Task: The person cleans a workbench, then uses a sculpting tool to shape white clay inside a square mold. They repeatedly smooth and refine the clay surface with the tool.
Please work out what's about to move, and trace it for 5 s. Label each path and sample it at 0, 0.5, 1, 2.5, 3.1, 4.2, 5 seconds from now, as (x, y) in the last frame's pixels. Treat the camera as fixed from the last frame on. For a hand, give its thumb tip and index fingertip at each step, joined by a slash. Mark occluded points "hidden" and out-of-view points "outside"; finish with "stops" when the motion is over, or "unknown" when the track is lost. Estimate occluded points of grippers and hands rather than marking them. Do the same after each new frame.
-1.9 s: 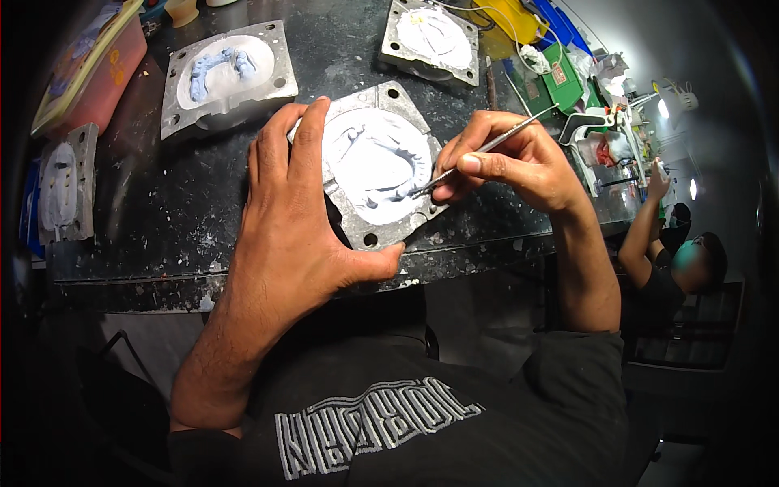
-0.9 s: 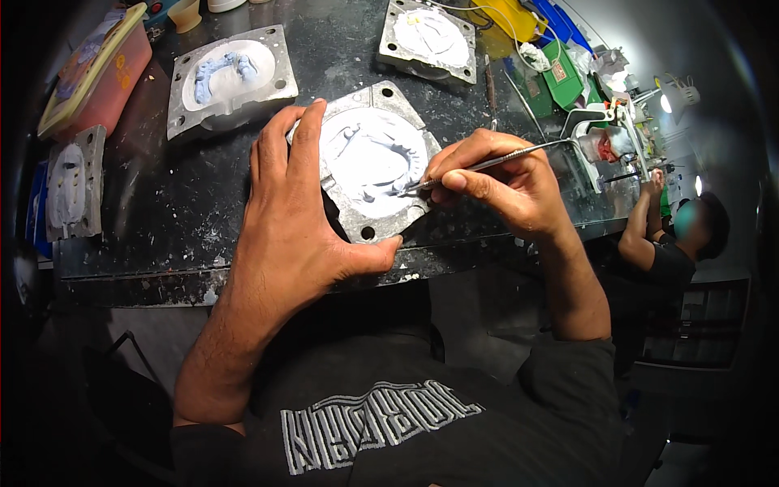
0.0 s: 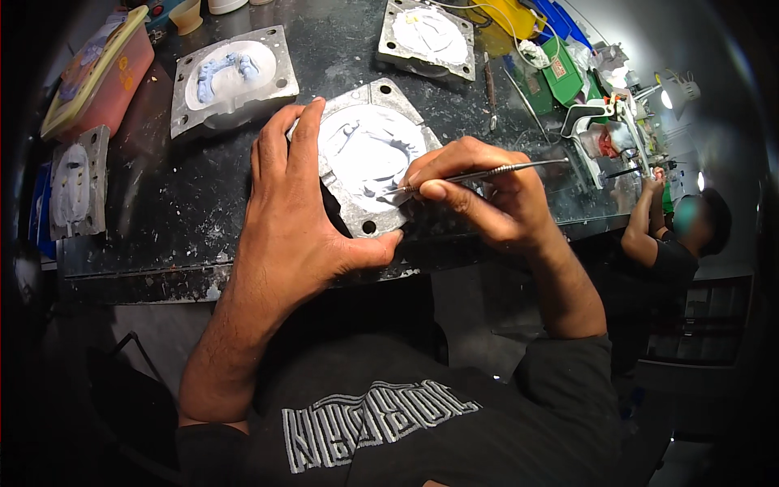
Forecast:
square metal mold with white dental cast: (371, 156) (380, 163) (392, 173) (393, 176) (390, 177) hidden hidden
thin metal sculpting tool: (475, 175) (531, 184) (490, 211) (469, 196) (463, 187) (466, 192) (464, 198)
left hand: (369, 232)/(319, 101) (378, 251)/(305, 131) (396, 225)/(342, 91) (419, 231)/(348, 93) (419, 234)/(351, 93) unknown
right hand: (422, 197)/(418, 185) (478, 179)/(476, 164) (455, 193)/(459, 182) (422, 175)/(433, 166) (420, 171)/(423, 160) (417, 182)/(417, 166) (415, 180)/(412, 172)

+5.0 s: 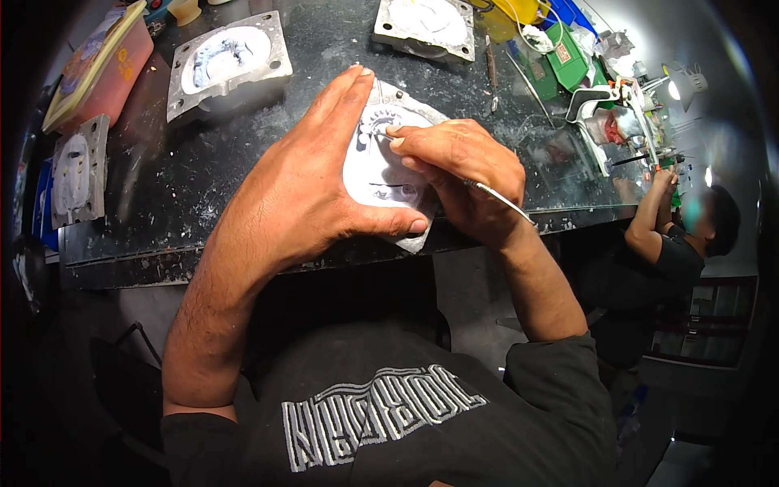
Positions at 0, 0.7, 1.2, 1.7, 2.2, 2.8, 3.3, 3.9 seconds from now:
square metal mold with white dental cast: hidden hidden (390, 160) (389, 160) (390, 161) (383, 144) stops
thin metal sculpting tool: (460, 175) (466, 176) (451, 210) (453, 206) (451, 200) (457, 219) (427, 234) (439, 212)
right hand: (409, 158)/(405, 148) (411, 169)/(405, 155) (399, 202)/(402, 176) (399, 195)/(400, 167) (395, 184)/(398, 158) (405, 189)/(406, 172) (382, 198)/(388, 186) (376, 182)/(378, 171)

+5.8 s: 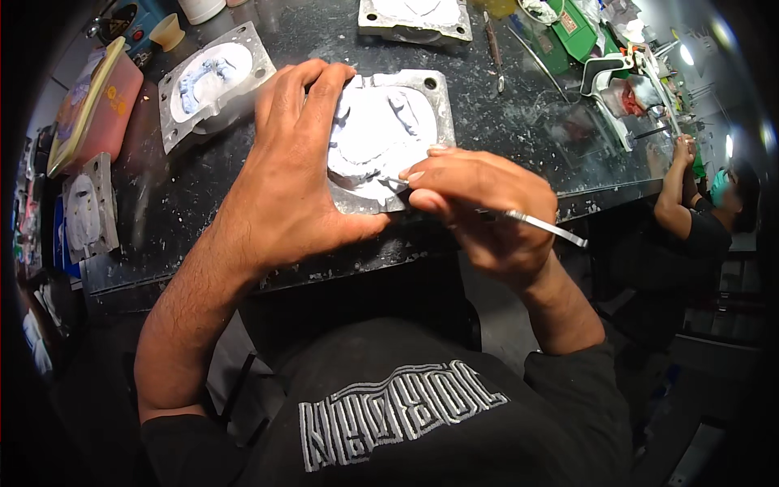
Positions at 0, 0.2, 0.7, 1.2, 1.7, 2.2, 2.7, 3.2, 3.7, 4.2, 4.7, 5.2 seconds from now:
square metal mold with white dental cast: (380, 139) (383, 136) (382, 137) (378, 134) (381, 137) (381, 138) (393, 138) (395, 136) (388, 133) (386, 113) (371, 151) (373, 148)
thin metal sculpting tool: (484, 208) (466, 230) (470, 237) (436, 222) (478, 239) (471, 243) (500, 203) (489, 190) (439, 245) (364, 186) (467, 174) (461, 202)
left hand: (364, 202)/(345, 68) (360, 200)/(343, 68) (369, 203)/(341, 70) (375, 201)/(337, 71) (361, 205)/(346, 69) (354, 206)/(355, 68) (374, 206)/(364, 53) (393, 199)/(352, 40) (400, 192)/(335, 47) (347, 156)/(314, 50) (386, 242)/(287, 121) (391, 251)/(305, 127)
right hand: (415, 200)/(420, 179) (396, 203)/(406, 183) (390, 213)/(402, 190) (377, 198)/(385, 183) (433, 213)/(413, 200) (433, 225)/(420, 207) (442, 196)/(434, 182) (402, 177)/(415, 156) (366, 205)/(385, 172) (343, 170)/(352, 154) (389, 173)/(391, 155) (384, 192)/(391, 178)

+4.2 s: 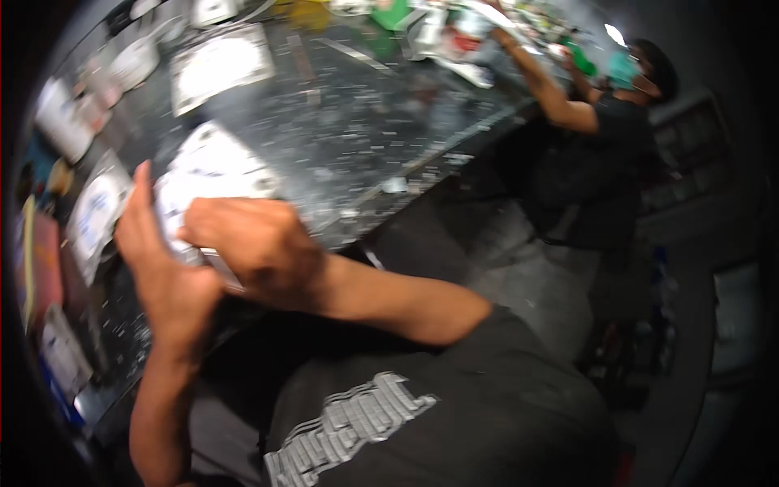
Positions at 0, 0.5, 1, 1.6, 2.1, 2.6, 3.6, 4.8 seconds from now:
square metal mold with white dental cast: (213, 185) (211, 224) (213, 219) (214, 220) (210, 227) (218, 227) stops
thin metal sculpting tool: (212, 257) (268, 210) (267, 237) (261, 241) (274, 189) (284, 221) (298, 301) (267, 298)
left hand: (204, 234)/(139, 167) (266, 290)/(146, 231) (274, 295)/(159, 229) (273, 295)/(161, 226) (256, 295)/(149, 208) (254, 296)/(154, 211) (254, 307)/(151, 212) (258, 303)/(147, 214)
right hand: (192, 251)/(191, 237) (219, 238)/(212, 225) (222, 255)/(215, 244) (216, 253)/(206, 239) (237, 223)/(226, 204) (243, 255)/(244, 234) (248, 297)/(226, 279) (207, 277)/(204, 257)

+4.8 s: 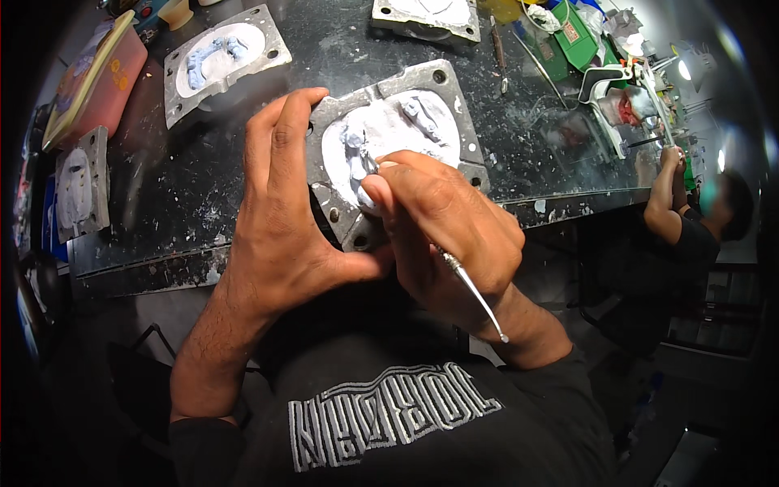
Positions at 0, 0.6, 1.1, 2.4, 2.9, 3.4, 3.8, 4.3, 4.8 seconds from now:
square metal mold with white dental cast: (392, 149) (394, 157) hidden (393, 158) (395, 157) (391, 155) (391, 154) (372, 149) (372, 149)
thin metal sculpting tool: (437, 250) (508, 207) (513, 197) (502, 179) (504, 192) (499, 213) (544, 182) (508, 162) (500, 130)
right hand: (367, 192)/(385, 171) (434, 215)/(439, 194) (436, 209)/(442, 191) (437, 194)/(432, 180) (424, 198)/(429, 189) (405, 206)/(415, 195) (472, 160)/(470, 144) (452, 152)/(455, 137) (450, 127)/(448, 120)

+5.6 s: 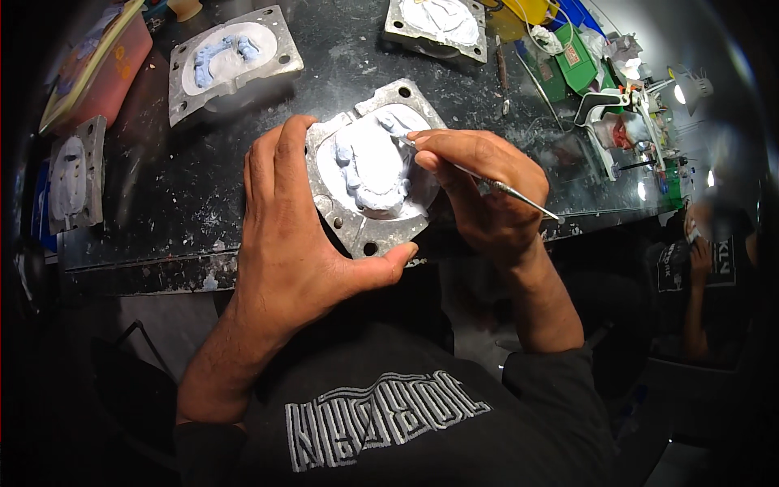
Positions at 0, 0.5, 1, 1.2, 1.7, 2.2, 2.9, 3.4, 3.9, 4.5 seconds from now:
thin metal sculpting tool: (478, 177) (484, 171) (487, 125) (485, 135) (485, 117) (471, 132) (486, 112) (484, 120) (486, 113) (539, 166)
right hand: (422, 159)/(425, 148) (421, 152)/(435, 146) (418, 131)/(428, 124) (418, 133)/(430, 128) (424, 121)/(431, 119) (404, 138)/(416, 133) (416, 120)/(420, 114) (413, 129)/(419, 119) (413, 128)/(418, 120) (484, 147)/(478, 130)

